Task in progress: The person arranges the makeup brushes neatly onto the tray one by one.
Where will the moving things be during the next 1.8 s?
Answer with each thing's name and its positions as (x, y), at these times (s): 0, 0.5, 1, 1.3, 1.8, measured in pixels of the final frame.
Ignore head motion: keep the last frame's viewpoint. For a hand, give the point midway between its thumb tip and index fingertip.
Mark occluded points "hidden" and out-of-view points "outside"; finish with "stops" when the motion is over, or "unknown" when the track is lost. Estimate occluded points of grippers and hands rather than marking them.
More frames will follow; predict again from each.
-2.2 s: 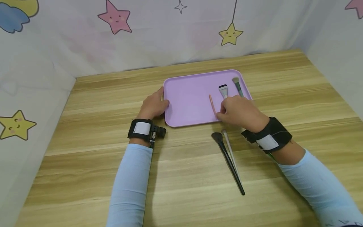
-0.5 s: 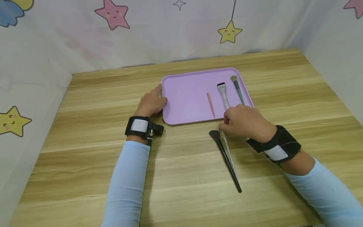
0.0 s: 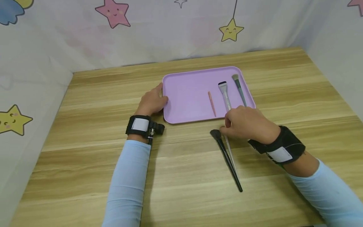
right hand: (222, 131) (226, 138) (229, 141) stops

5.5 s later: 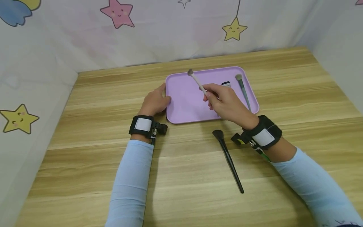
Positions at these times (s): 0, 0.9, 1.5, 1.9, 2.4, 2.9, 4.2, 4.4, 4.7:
slim white makeup brush: (206, 95) (202, 93) (203, 90) (202, 91) (203, 93) (200, 94) (197, 99) (197, 99) (200, 97)
right hand: (200, 92) (197, 92) (199, 89) (198, 90) (198, 91) (196, 94) (196, 104) (194, 104) (198, 103)

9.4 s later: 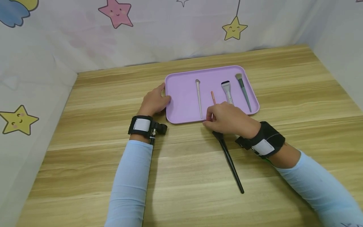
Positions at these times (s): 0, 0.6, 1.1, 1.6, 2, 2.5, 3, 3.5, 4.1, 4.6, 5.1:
long black makeup brush: (229, 161) (229, 161) (229, 161) (229, 161) (229, 161) (229, 161) (229, 161) (230, 160) (234, 150) (233, 148) (226, 141)
right hand: (203, 124) (206, 127) (208, 128) (211, 130) (215, 132) (218, 136) (219, 143) (221, 147) (222, 145) (225, 145) (219, 139)

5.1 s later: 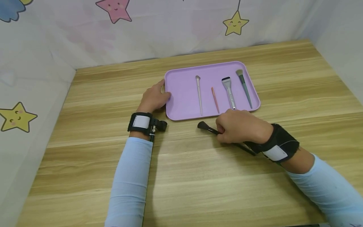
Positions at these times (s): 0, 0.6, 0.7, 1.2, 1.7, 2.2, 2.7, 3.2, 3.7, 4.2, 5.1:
long black makeup brush: (227, 138) (222, 130) (221, 131) (217, 131) (215, 131) (214, 131) (214, 129) (211, 126) (208, 124) (206, 122) (200, 117)
right hand: (219, 136) (212, 130) (212, 129) (210, 129) (209, 128) (207, 128) (207, 126) (203, 124) (201, 121) (198, 119) (193, 114)

